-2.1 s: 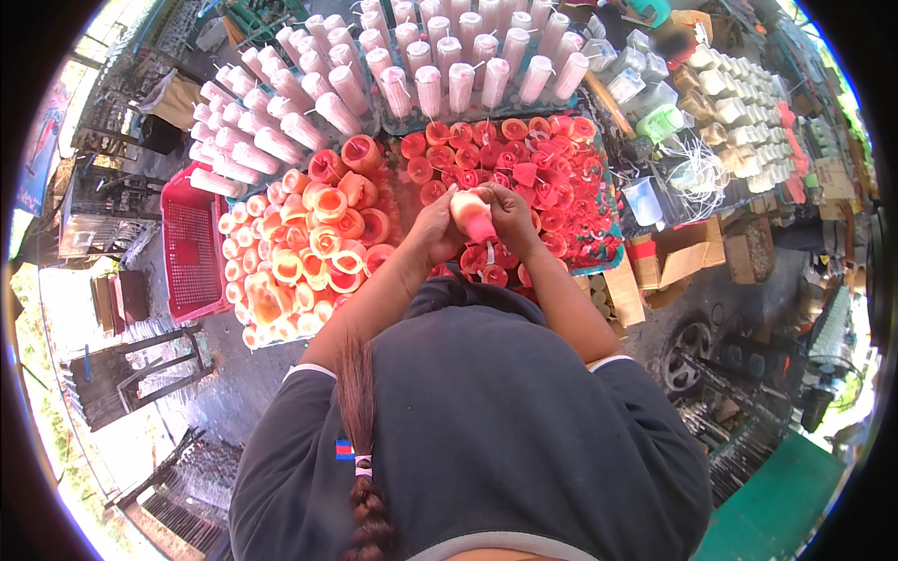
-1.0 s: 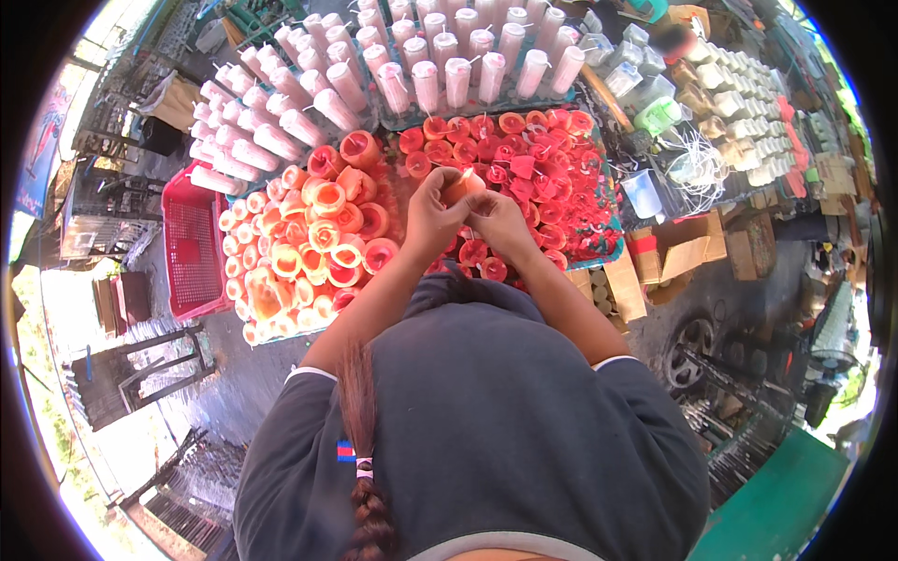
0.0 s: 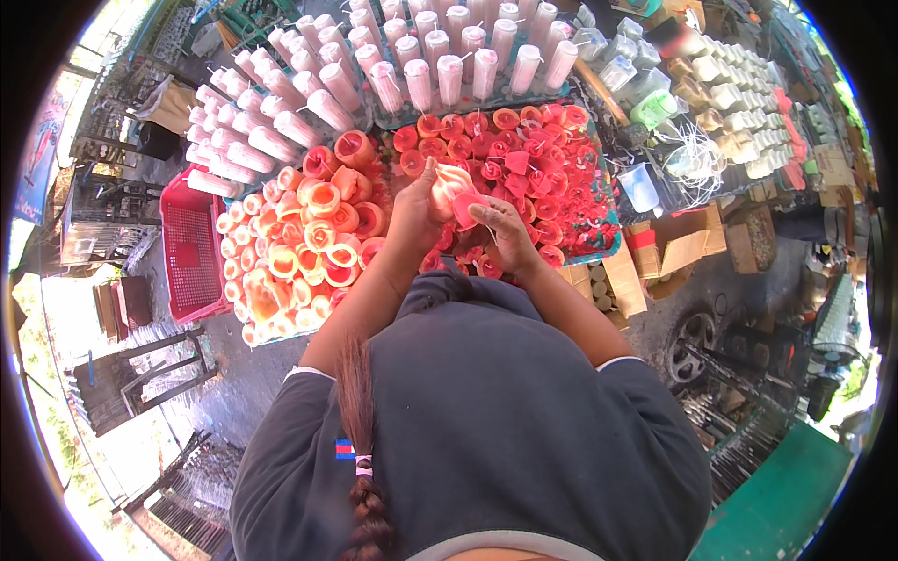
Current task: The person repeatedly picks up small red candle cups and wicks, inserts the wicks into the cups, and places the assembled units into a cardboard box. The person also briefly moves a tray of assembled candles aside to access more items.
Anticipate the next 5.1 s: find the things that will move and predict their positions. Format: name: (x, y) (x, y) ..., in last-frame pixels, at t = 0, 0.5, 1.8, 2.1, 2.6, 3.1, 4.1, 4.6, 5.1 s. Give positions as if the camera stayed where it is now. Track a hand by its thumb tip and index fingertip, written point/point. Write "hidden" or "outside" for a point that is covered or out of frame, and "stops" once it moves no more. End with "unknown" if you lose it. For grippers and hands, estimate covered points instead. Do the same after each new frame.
orange rubber candle mold: (449, 188) (382, 158) (275, 255) (277, 244) hidden hidden hidden hidden hidden
orange rubber candle mold: (575, 119) (575, 119) (561, 116) (561, 120) (552, 127) (462, 160) (476, 170) (474, 165) (459, 174)
small red candle: (577, 116) (577, 116) (563, 114) (558, 117) (567, 127) (463, 167) (476, 174) (474, 163) (456, 176)
left hand: (426, 159)/(452, 171) (365, 139)/(384, 144) (262, 251)/(259, 250) (288, 233)/(278, 236) (253, 251)/(245, 254) (467, 168)/(456, 158) (469, 172)/(469, 162) (461, 173)/(468, 161) (432, 165)/(449, 163)
right hand: (476, 204)/(458, 208) (484, 207)/(464, 213) (567, 130)/(570, 101) (573, 127)/(587, 117) (552, 138)/(567, 115) (486, 167)/(473, 148) (504, 163)/(485, 152) (491, 163)/(481, 153) (464, 180)/(467, 159)

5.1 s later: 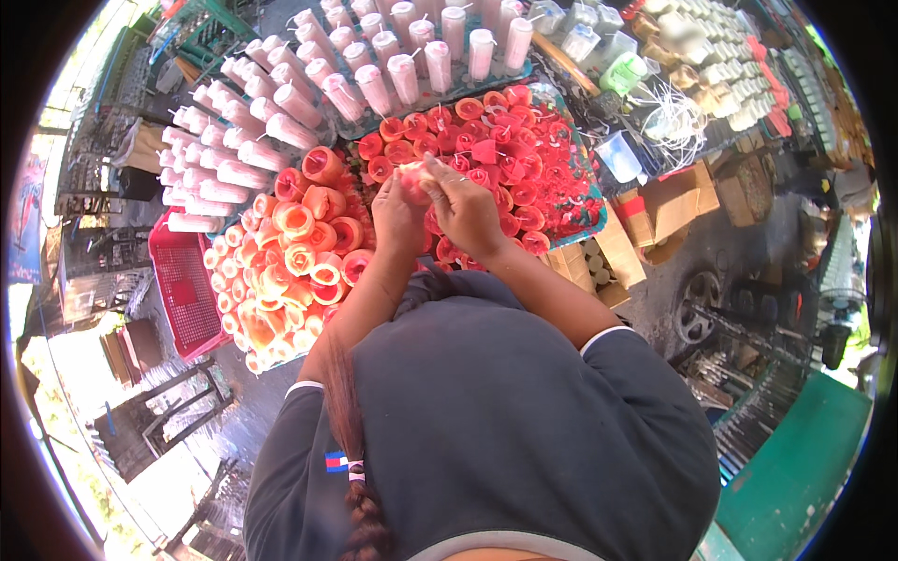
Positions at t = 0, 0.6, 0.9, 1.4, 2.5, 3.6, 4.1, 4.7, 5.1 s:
orange rubber candle mold: (417, 181) (448, 182) (448, 188) (420, 182) (388, 159) (252, 277) hidden hidden hidden
small red candle: (414, 184) (467, 197) (472, 199) (437, 202) (459, 159) hidden hidden hidden hidden
orange rubber candle mold: (518, 98) (518, 98) (518, 98) (518, 98) (518, 98) (532, 90) (479, 149) (469, 170) (470, 185)
small red candle: (519, 95) (519, 95) (519, 95) (519, 95) (519, 95) (542, 90) (496, 152) (484, 172) (486, 188)
left hand: (398, 171)/(415, 166) (416, 171)/(446, 166) (424, 180)/(454, 178) (418, 176)/(413, 177) (395, 163)/(381, 163) (255, 265)/(246, 267) (266, 271)/(263, 264) (330, 276)/(321, 267) (330, 284)/(319, 274)
right hand: (429, 183)/(429, 160) (475, 160)/(455, 166) (470, 171)/(451, 180) (440, 199)/(426, 207) (454, 173)/(454, 145) (538, 91)/(546, 78) (473, 159)/(482, 139) (460, 180)/(470, 151) (463, 192)/(476, 160)

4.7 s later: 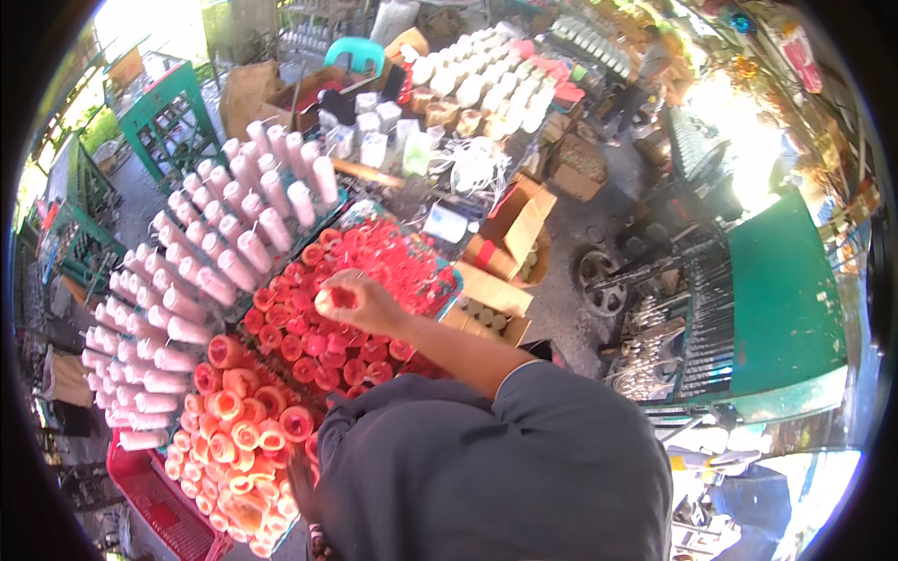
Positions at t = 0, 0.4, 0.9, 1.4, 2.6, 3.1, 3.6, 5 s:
orange rubber candle mold: (331, 302) (337, 312) (339, 305) (335, 304) (323, 303) (321, 296) (317, 297) (306, 309)
small red candle: (342, 297) (349, 308) (352, 301) (344, 291) (319, 302) (321, 294) (318, 297) (323, 318)
left hand: (277, 440)/(267, 437) (281, 446)/(268, 443) (284, 460)/(267, 457) (253, 440)/(223, 432) (327, 306)/(312, 297) (316, 301)/(311, 290) (314, 305)/(305, 291) (314, 308)/(301, 306)
right hand: (331, 313)/(327, 287) (337, 321)/(334, 292) (337, 327)/(334, 300) (324, 316)/(316, 289) (331, 287)/(316, 286) (330, 273)/(311, 289) (327, 280)/(312, 279) (322, 303)/(327, 327)

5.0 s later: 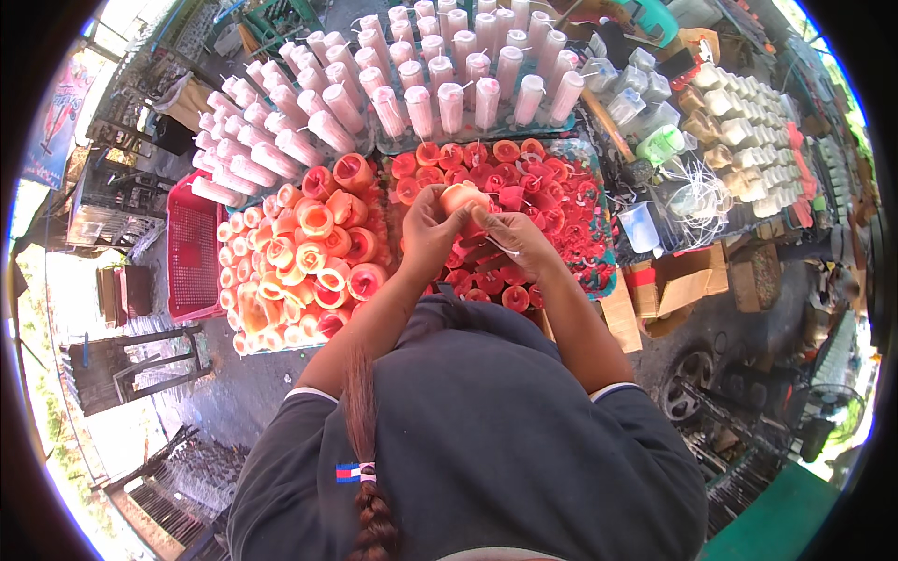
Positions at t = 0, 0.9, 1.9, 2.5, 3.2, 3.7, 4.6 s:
orange rubber candle mold: (463, 201) (431, 197) (251, 227) (250, 239) hidden hidden hidden
small red candle: (473, 222) (446, 229) (483, 172) hidden hidden hidden hidden
left hand: (471, 203)/(459, 190) (407, 171)/(417, 175) (264, 219)/(247, 226) (266, 233)/(248, 230) (476, 263)/(462, 192) (475, 240)/(461, 194) (459, 232)/(459, 195)
right hand: (482, 205)/(467, 227) (449, 236)/(438, 229) (475, 202)/(479, 161) (492, 249)/(475, 194) (495, 247)/(481, 177) (479, 231)/(478, 177) (476, 213)/(484, 186)

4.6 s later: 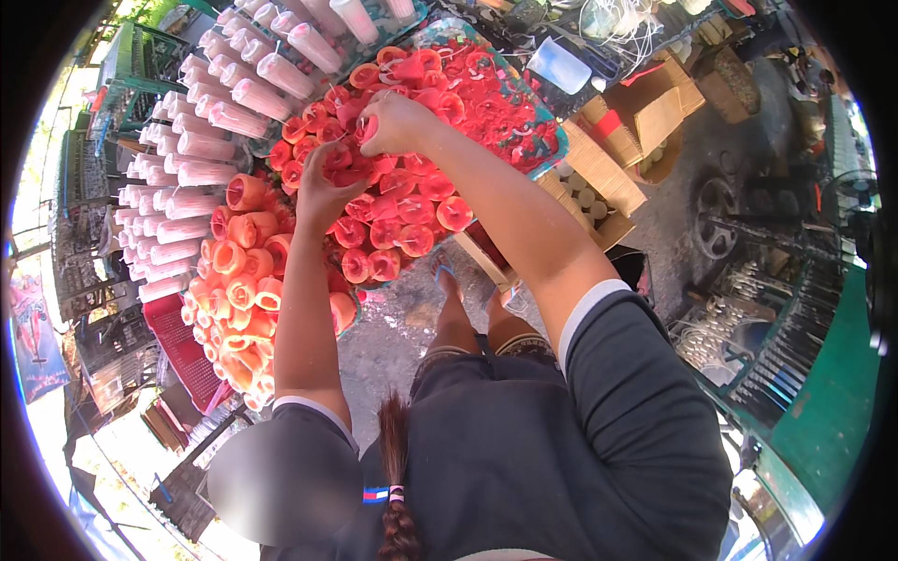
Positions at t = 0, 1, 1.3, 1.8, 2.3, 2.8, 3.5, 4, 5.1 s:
bunch of small red candles: (351, 151) (508, 253) (490, 229) hidden hidden hidden hidden hidden hidden
small red candle: hidden hidden hidden hidden (408, 215) (408, 215) (414, 232) (385, 231) (440, 210)
handful of small red candles: hidden hidden hidden hidden (422, 105) (399, 98) (442, 130) (488, 125) (469, 209)
left hand: (362, 180)/(342, 146) (487, 248)/(486, 241) (470, 197)/(465, 199) (450, 206)/(452, 209) (506, 258)/(506, 246) (373, 129)/(339, 104) (412, 248)/(407, 209) (407, 237)/(388, 203) (445, 197)/(448, 198)
right hand: (366, 151)/(363, 122) (527, 233)/(518, 231) (492, 208)/(490, 207) (487, 196)/(488, 193) (537, 160)/(547, 136) (399, 121)/(394, 82) (440, 150)/(437, 118) (472, 146)/(480, 117) (461, 215)/(475, 208)

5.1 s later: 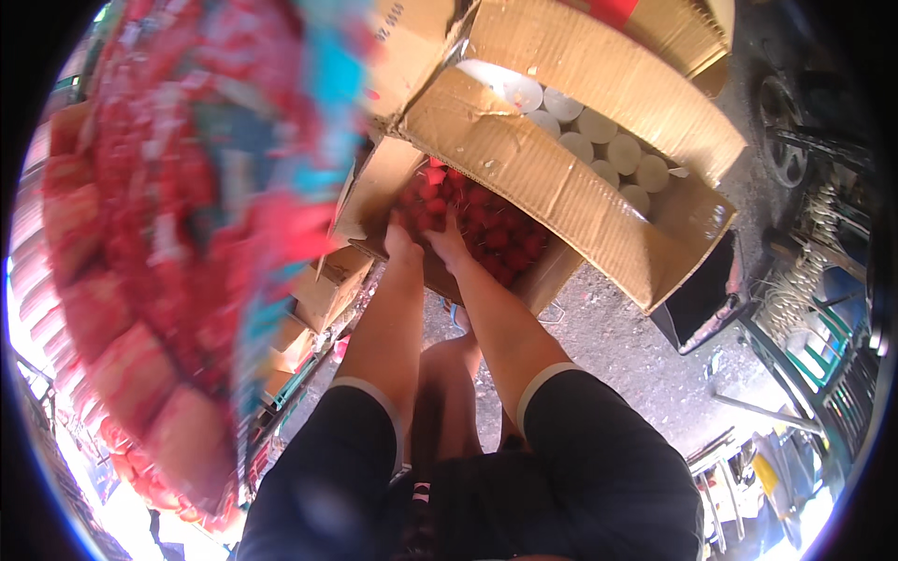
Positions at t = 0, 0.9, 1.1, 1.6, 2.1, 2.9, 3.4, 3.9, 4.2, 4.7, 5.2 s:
left hand: (393, 207)/(402, 204) (187, 507)/(188, 482) (157, 483)/(161, 462) (162, 483)/(169, 462) (176, 464)/(183, 447) unknown
right hand: (426, 227)/(447, 205) (108, 157)/(122, 69) (137, 98)/(159, 25) (135, 107)/(168, 56) (143, 102)/(169, 75) unknown

